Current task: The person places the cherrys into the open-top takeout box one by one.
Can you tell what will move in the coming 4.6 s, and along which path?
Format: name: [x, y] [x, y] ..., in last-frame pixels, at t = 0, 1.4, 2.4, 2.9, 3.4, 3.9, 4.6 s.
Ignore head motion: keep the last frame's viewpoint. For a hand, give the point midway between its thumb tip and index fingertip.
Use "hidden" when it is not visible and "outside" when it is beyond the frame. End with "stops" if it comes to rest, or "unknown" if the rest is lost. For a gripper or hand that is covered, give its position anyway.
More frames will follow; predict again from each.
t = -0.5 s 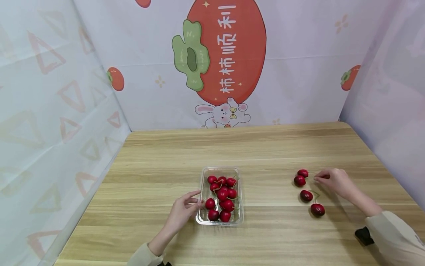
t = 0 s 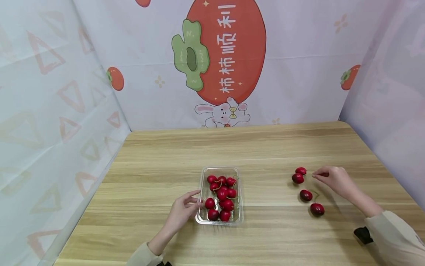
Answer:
pair of red cherries: [299, 175] [278, 175] [248, 182] [235, 185] [226, 187] [218, 190] [213, 194]
right hand: [316, 178] [294, 177] [263, 183] [250, 185] [240, 186] [230, 188] [223, 192]

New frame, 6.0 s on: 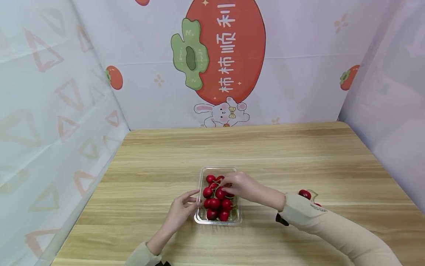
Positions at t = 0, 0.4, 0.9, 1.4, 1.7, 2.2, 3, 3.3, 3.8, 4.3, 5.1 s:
right hand: [221, 191] [229, 189] [239, 188] [255, 187] [265, 189] [281, 190] [304, 187] [314, 189] [319, 192] [318, 194] [316, 194]

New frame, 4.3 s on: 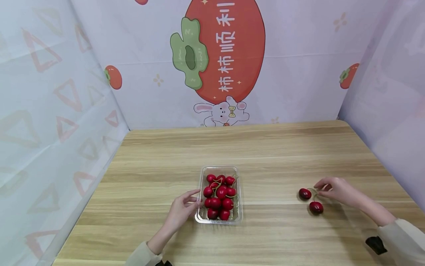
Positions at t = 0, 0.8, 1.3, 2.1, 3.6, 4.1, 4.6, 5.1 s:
pair of red cherries: [311, 201] [311, 201] [312, 201] [306, 201] [273, 182] [259, 178] [243, 172] [233, 171]
right hand: [319, 193] [316, 193] [315, 192] [315, 189] [284, 171] [269, 167] [254, 162] [243, 160]

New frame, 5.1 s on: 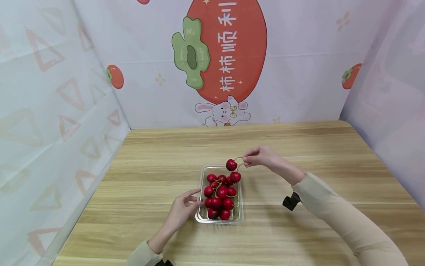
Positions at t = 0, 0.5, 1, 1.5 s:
pair of red cherries: [234, 171] [227, 173] [226, 175] [226, 178]
right hand: [243, 160] [237, 161] [234, 163] [233, 165]

